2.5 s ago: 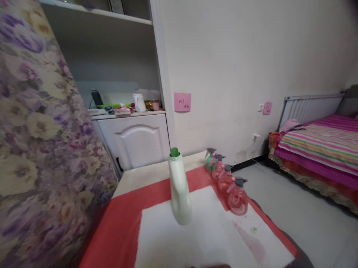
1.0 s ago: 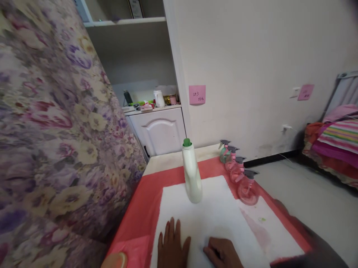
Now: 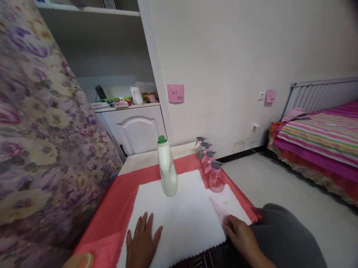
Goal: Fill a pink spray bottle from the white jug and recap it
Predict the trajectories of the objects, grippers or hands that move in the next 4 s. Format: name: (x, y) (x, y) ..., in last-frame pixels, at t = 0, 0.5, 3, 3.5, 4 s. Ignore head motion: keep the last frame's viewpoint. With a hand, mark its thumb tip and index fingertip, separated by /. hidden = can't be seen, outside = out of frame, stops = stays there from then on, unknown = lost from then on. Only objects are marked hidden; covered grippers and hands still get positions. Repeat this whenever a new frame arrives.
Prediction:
right hand: (225, 225)/(226, 229) (224, 229)/(225, 234) (227, 228)/(222, 224) (229, 228)/(227, 228) (238, 224)/(236, 225)

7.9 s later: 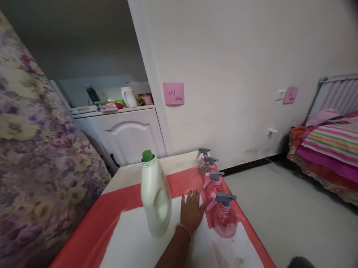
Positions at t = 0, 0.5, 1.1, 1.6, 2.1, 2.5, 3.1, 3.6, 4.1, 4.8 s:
left hand: (204, 202)/(201, 191) (185, 260)/(186, 236) outside outside outside outside outside outside outside outside

